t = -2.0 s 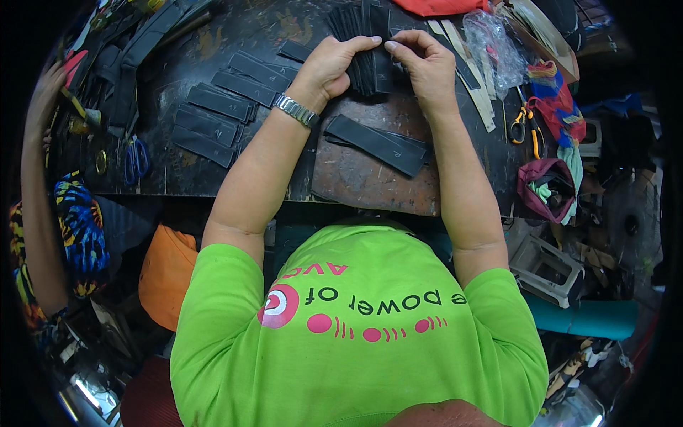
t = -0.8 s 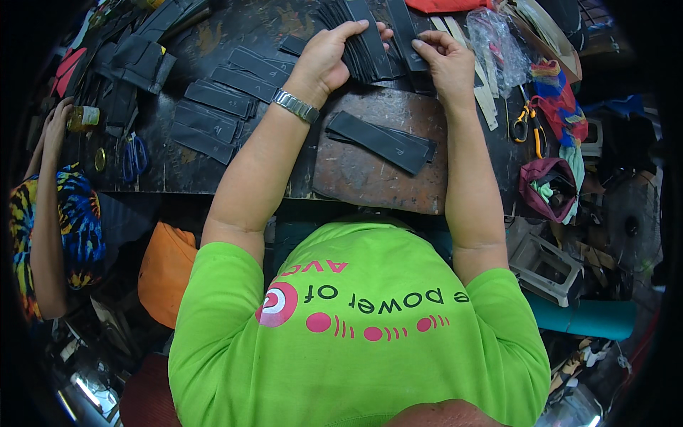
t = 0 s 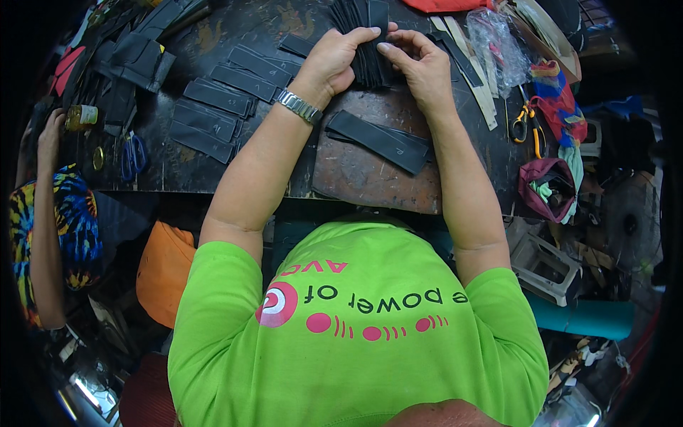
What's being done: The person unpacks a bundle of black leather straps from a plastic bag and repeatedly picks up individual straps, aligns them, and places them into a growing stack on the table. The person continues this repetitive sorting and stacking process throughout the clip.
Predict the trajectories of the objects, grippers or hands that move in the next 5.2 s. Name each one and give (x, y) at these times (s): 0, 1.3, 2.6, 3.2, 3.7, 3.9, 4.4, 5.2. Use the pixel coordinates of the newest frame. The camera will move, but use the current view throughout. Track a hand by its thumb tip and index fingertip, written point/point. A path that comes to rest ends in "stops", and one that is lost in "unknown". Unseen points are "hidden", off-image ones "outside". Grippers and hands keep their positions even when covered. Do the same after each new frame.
bundle of black leather straps: (365, 45) (363, 47) (368, 51) (369, 55) (364, 47) (367, 49) (366, 49) (379, 57)
black leather strap: (380, 38) (406, 43) (407, 42) (414, 53) (419, 60) (419, 60) (419, 60) hidden
black leather strap: hidden hidden hidden (385, 50) (442, 48) (442, 57) (442, 56) hidden
left hand: (376, 31)/(386, 27) (377, 29)/(384, 22) (376, 29)/(386, 30) (380, 34)/(385, 36) (367, 20)/(380, 19) (370, 23)/(382, 25) (370, 24)/(380, 23) (383, 33)/(396, 32)
right hand: (382, 49)/(387, 39) (422, 30)/(424, 25) (404, 42)/(411, 34) (390, 48)/(395, 43) (443, 43)/(446, 35) (451, 59)/(451, 48) (452, 56)/(455, 45) (391, 45)/(396, 38)

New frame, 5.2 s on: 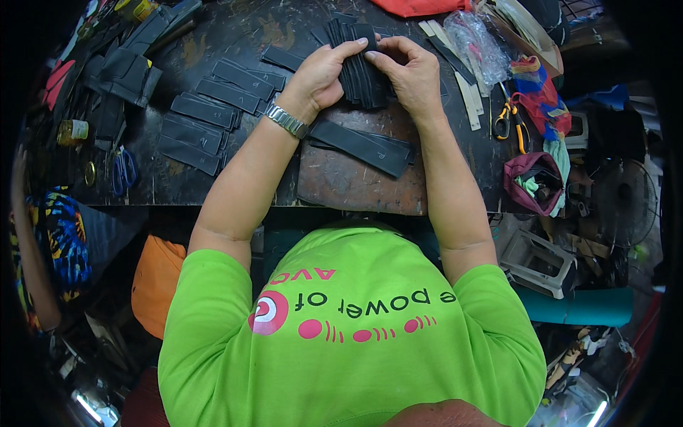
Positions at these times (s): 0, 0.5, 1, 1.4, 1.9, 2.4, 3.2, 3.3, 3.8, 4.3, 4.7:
black leather strap: (371, 61) (411, 49) (410, 45) (421, 60) (419, 60) (416, 60) hidden hidden hidden hidden hidden
black leather strap: hidden hidden hidden hidden hidden (370, 65) (431, 65) stops
black leather strap: hidden hidden hidden hidden hidden hidden hidden hidden (373, 61) (443, 51) (445, 54)
right hand: (370, 52)/(374, 45) (416, 36)/(419, 33) (414, 34)/(418, 28) (425, 49)/(432, 43) (396, 48)/(398, 43) (413, 48)/(422, 47) (433, 57)/(441, 55) (438, 60)/(448, 60) (379, 49)/(381, 45) (456, 53)/(457, 47) (459, 59)/(461, 55)

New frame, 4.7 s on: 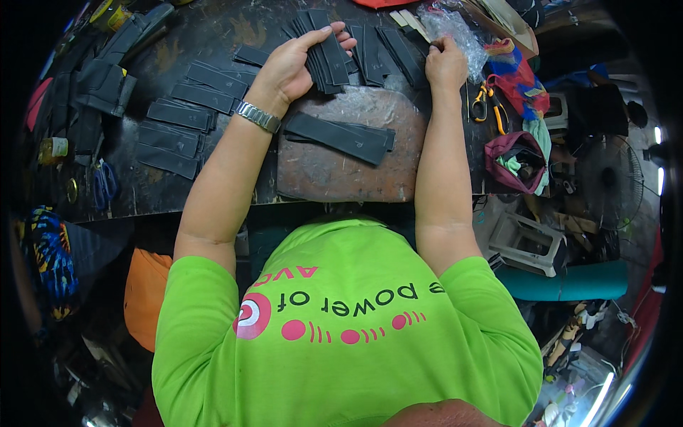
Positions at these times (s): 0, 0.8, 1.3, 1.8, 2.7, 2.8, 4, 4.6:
black leather strap: hidden (338, 47) (426, 40) (426, 43) (427, 51) (427, 51) hidden hidden
black leather strap: hidden hidden hidden hidden (342, 46) (341, 45) (417, 45) (424, 53)
right hand: (432, 46)/(434, 42) (343, 45)/(347, 44) (413, 35)/(416, 31) (407, 34)/(412, 31) (343, 43)/(349, 40) (346, 42)/(352, 41) (435, 49)/(431, 43) (345, 46)/(351, 40)

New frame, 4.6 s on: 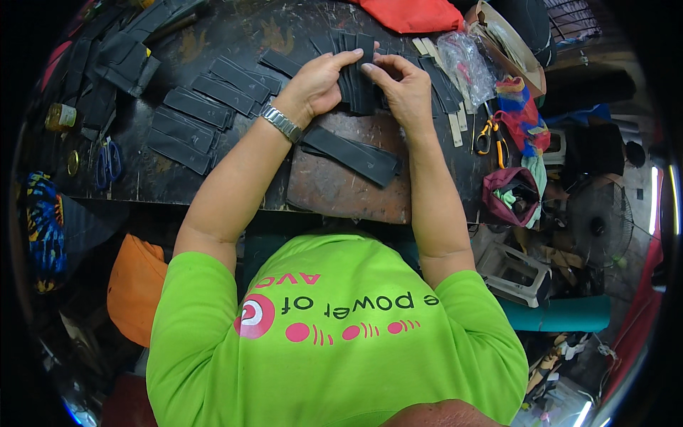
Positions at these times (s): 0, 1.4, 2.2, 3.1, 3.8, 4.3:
black leather strap: (366, 73) (413, 71) hidden hidden hidden hidden
black leather strap: hidden hidden (364, 73) (386, 64) hidden hidden
left hand: (359, 50)/(374, 49) (352, 46)/(372, 49) (358, 47)/(378, 48) (346, 34)/(372, 41) (363, 46)/(381, 49) (371, 45)/(382, 40)
right hand: (368, 67)/(375, 62) (415, 65)/(417, 60) (366, 70)/(375, 60) (384, 59)/(395, 44) (366, 62)/(388, 40) (361, 64)/(353, 52)

